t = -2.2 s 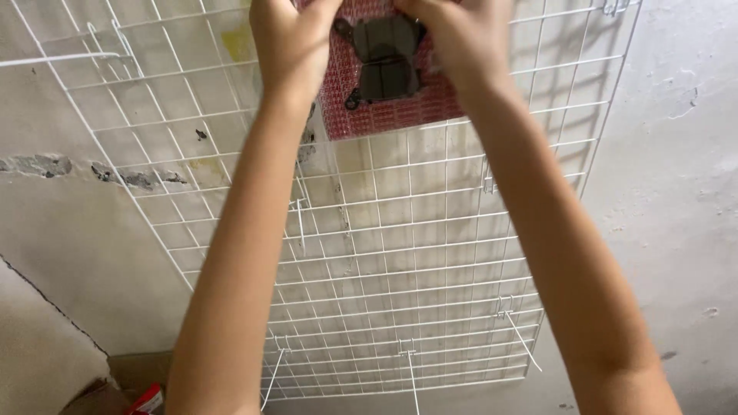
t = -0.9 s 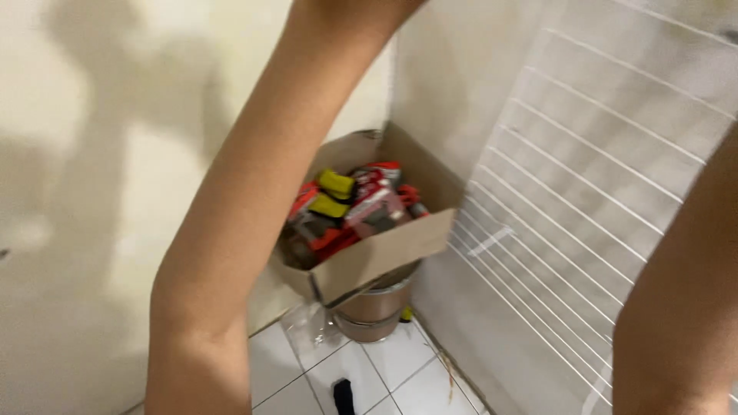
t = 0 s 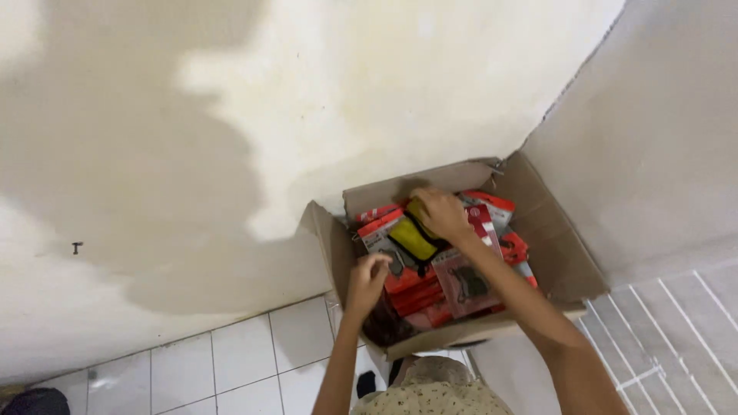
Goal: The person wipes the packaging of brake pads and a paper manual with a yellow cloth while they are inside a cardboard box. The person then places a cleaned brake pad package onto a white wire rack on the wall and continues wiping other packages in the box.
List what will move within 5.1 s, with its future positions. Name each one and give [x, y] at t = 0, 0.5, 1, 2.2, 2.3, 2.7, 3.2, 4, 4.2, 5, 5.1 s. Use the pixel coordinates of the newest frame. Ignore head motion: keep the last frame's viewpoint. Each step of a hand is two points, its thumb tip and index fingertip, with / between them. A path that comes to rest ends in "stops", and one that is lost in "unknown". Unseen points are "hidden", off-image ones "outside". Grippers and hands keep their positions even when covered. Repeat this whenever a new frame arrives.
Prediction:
yellow cloth with black trim: [416, 232] [404, 239] [364, 243] [501, 170] [512, 172] [549, 231] [439, 239] [401, 263] [407, 261] [398, 276] [394, 288]
red Federal Parts brake pad package: [467, 280] [467, 280] [467, 280] [462, 286] [474, 283] [434, 262] [367, 251] [361, 262] [357, 259] [341, 247] [343, 248]
left hand: [385, 264]/[387, 259] [377, 255]/[351, 228] [334, 241]/[355, 241] [451, 299]/[439, 292] [460, 301]/[451, 292] [426, 275]/[424, 261] [344, 271]/[336, 257] [341, 278]/[337, 265] [335, 277]/[333, 266] [326, 278]/[328, 266] [327, 277]/[328, 265]
right hand: [414, 207]/[416, 206] [405, 238]/[393, 220] [370, 265]/[360, 220] [506, 192]/[485, 145] [529, 189]/[502, 145] [549, 251]/[541, 201] [444, 235]/[461, 212] [402, 269]/[399, 242] [403, 276]/[399, 247] [403, 277]/[401, 253] [397, 297]/[391, 270]

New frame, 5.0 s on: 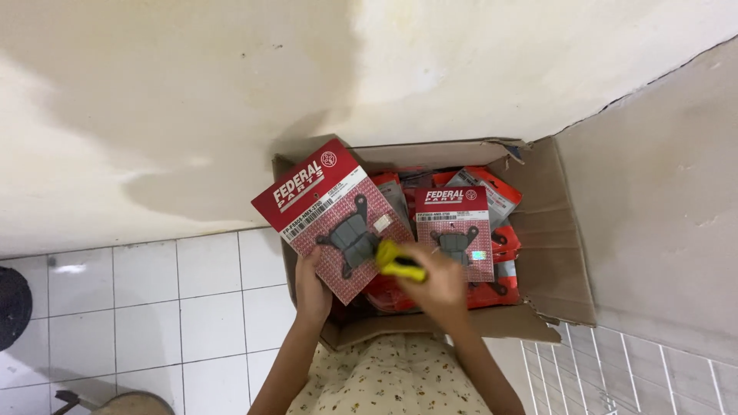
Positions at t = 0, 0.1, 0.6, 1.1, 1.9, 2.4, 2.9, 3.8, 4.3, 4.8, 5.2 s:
yellow cloth with black trim: [399, 263] [391, 276] [357, 278] [358, 257] [378, 263] [404, 252] [382, 257] [413, 215] [415, 210] [424, 216] [435, 220]
red Federal Parts brake pad package: [336, 222] [338, 225] [359, 222] [371, 236] [379, 261] [377, 256] [377, 255] [384, 264] [382, 262] [381, 265] [370, 254]
left hand: [315, 247]/[320, 231] [316, 248]/[320, 230] [327, 250]/[343, 238] [327, 266]/[352, 248] [322, 266]/[336, 226] [323, 264]/[330, 230] [357, 264]/[334, 224] [366, 274]/[347, 230] [363, 275]/[341, 232] [362, 275]/[343, 233] [350, 267]/[318, 229]
right hand: [405, 267]/[407, 240] [393, 289]/[392, 258] [351, 290]/[355, 265] [356, 270]/[362, 243] [379, 265]/[375, 244] [408, 266]/[398, 235] [399, 257]/[400, 223] [402, 213]/[414, 202] [416, 210]/[436, 190] [425, 212]/[443, 196] [437, 217]/[452, 197]

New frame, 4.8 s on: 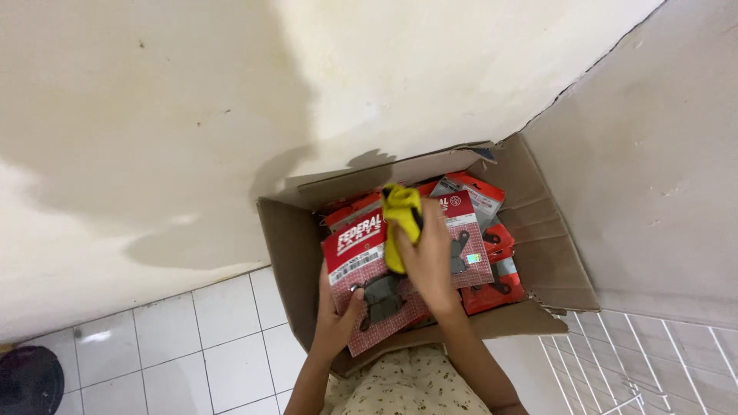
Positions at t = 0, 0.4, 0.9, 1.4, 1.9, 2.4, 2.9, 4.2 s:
yellow cloth with black trim: [401, 224] [413, 225] [391, 235] [390, 263] [403, 221] [395, 238] [358, 260] [372, 279]
red Federal Parts brake pad package: [372, 279] [359, 271] [362, 279] [365, 270] [371, 275] [378, 278] [379, 278] [366, 270]
left hand: [359, 293]/[332, 256] [346, 288]/[308, 257] [348, 287]/[311, 254] [345, 280]/[316, 250] [350, 283]/[322, 250] [357, 285]/[334, 251] [361, 291]/[337, 249] [355, 284]/[325, 248]
right hand: [401, 220]/[414, 201] [414, 223]/[424, 200] [403, 250]/[390, 213] [412, 275]/[377, 253] [419, 238]/[409, 201] [401, 264]/[382, 238] [359, 268]/[354, 239] [397, 270]/[373, 254]

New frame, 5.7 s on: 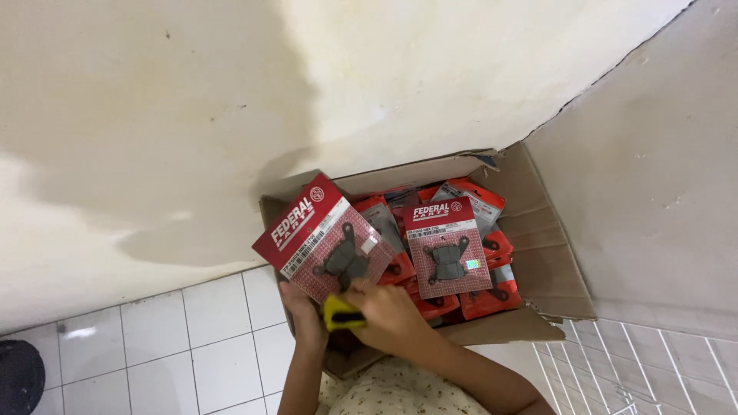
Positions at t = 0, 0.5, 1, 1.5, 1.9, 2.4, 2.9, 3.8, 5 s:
yellow cloth with black trim: [343, 314] [359, 306] [360, 304] [353, 316] [354, 316] [356, 288] [369, 314] [401, 275] [401, 266]
red Federal Parts brake pad package: [329, 244] [331, 243] [331, 240] [332, 245] [334, 237] [330, 237] [325, 240] [327, 251] [353, 261]
left hand: [281, 279]/[302, 255] [306, 275]/[320, 256] [318, 276]/[319, 258] [312, 275]/[324, 259] [313, 269]/[318, 249] [312, 283]/[326, 260] [321, 265]/[306, 248] [317, 270]/[292, 248] [336, 269]/[307, 234]
right hand: [353, 330]/[335, 301] [347, 314]/[353, 283] [349, 311]/[353, 278] [352, 324]/[349, 284] [350, 325]/[352, 293] [350, 294]/[358, 265] [363, 323]/[360, 291] [393, 280]/[399, 250] [403, 273]/[404, 248]

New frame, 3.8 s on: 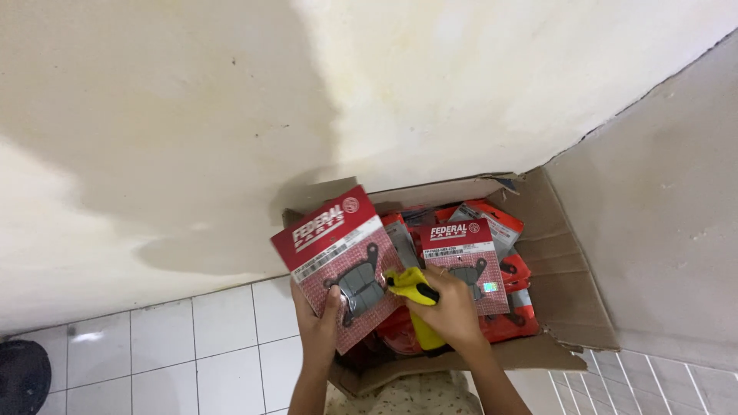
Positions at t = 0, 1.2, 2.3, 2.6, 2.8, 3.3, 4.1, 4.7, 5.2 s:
yellow cloth with black trim: [415, 296] [416, 287] [399, 277] [403, 249] [380, 258] [402, 242] [368, 278] [362, 267] [369, 246]
red Federal Parts brake pad package: [344, 269] [368, 280] [372, 282] [386, 290] [384, 286] [382, 289] [373, 279] [394, 288] [384, 284]
left hand: [333, 286]/[309, 264] [352, 287]/[325, 251] [353, 288]/[326, 255] [370, 299]/[347, 258] [369, 300]/[346, 258] [367, 299]/[343, 260] [353, 302]/[330, 256] [375, 304]/[370, 279] [370, 300]/[348, 258]
right hand: [407, 301]/[414, 271] [417, 295]/[420, 269] [423, 295]/[390, 272] [413, 275]/[401, 239] [400, 280]/[369, 252] [413, 269]/[397, 227] [389, 304]/[349, 275] [375, 292]/[362, 242] [364, 277]/[374, 237]

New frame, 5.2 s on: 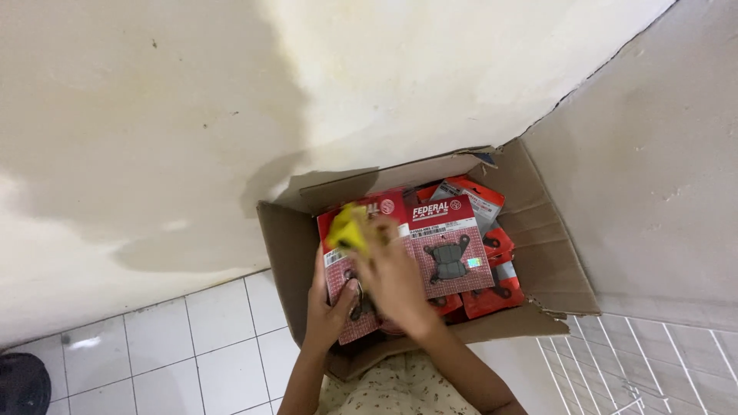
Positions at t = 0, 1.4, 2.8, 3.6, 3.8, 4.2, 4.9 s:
yellow cloth with black trim: [348, 229] [361, 264] [415, 261] [413, 279] [378, 312] [391, 295] [337, 293]
red Federal Parts brake pad package: [368, 267] [354, 265] [354, 254] [347, 250] [336, 243] stops
left hand: [354, 284]/[329, 244] [320, 291]/[309, 248] [341, 276]/[329, 254] [333, 276]/[326, 258] [326, 273]/[312, 254] [326, 272]/[307, 253] [305, 278]/[310, 257]
right hand: [346, 261]/[353, 220] [362, 280]/[359, 254] [415, 284]/[410, 253] [418, 288]/[410, 266] [390, 317]/[379, 293] [395, 302]/[392, 280] [340, 304]/[327, 277]

